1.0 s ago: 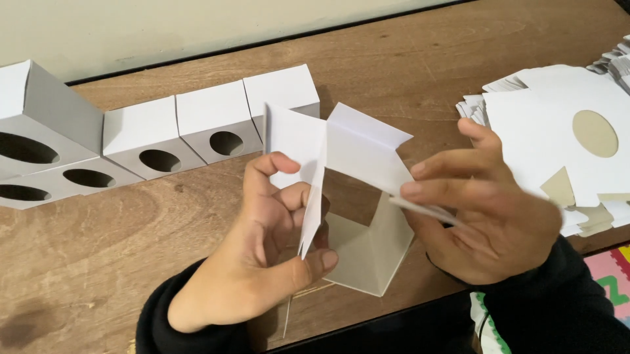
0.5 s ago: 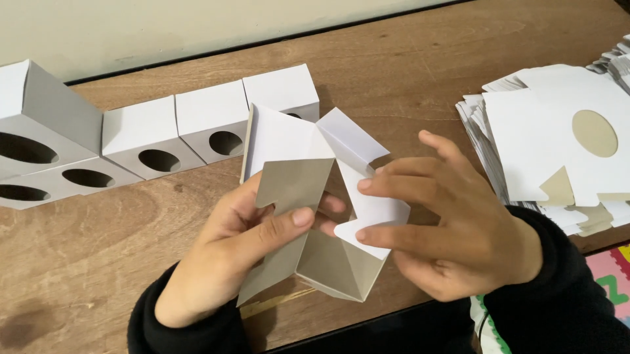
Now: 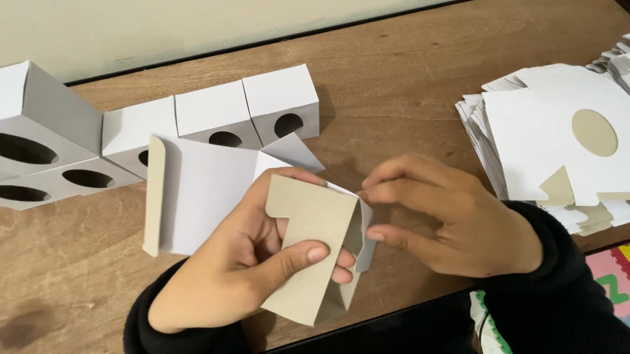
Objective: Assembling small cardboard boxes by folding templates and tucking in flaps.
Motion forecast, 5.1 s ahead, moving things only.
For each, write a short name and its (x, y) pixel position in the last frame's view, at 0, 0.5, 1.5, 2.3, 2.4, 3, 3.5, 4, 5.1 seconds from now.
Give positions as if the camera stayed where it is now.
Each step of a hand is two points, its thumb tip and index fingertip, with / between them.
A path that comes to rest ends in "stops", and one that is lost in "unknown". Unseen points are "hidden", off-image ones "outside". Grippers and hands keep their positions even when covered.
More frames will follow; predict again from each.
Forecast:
partly folded white cardboard box: (300, 224) (325, 214) (348, 223) (348, 227) (348, 229) (347, 240) (341, 234) (333, 230) (330, 218)
left hand: (319, 249)/(330, 208) (328, 244)/(310, 163) (338, 206)/(333, 231) (330, 207)/(325, 230) (339, 205)/(327, 224) (360, 211)/(321, 229) (326, 203)/(309, 234) (311, 187)/(301, 227) (335, 208)/(320, 246)
right hand: (374, 232)/(364, 201) (373, 207)/(380, 194) (359, 216)/(361, 216) (393, 205)/(353, 208) (390, 208)/(353, 211) (389, 209)/(360, 213) (374, 207)/(372, 215) (374, 198)/(378, 204) (363, 205)/(344, 202)

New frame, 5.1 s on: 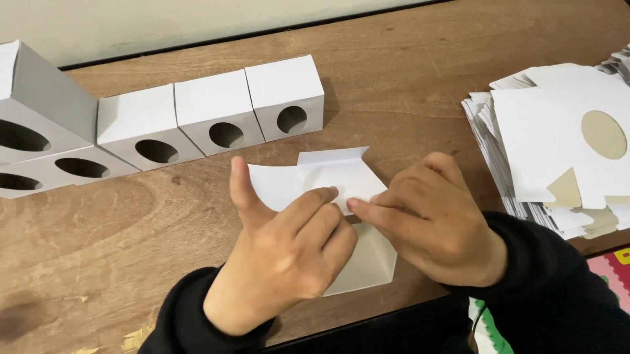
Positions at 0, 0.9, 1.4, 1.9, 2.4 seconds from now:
partly folded white cardboard box: (337, 216) (321, 212) (353, 231) (358, 235) (347, 244)
left hand: (342, 206)/(325, 245) (303, 186)/(287, 228) (308, 195)/(335, 186) (331, 213)/(351, 204) (312, 215)/(365, 171)
right hand: (372, 204)/(352, 200) (367, 200)/(365, 189) (379, 201)/(376, 156) (384, 208)/(371, 167) (385, 223)/(369, 206)

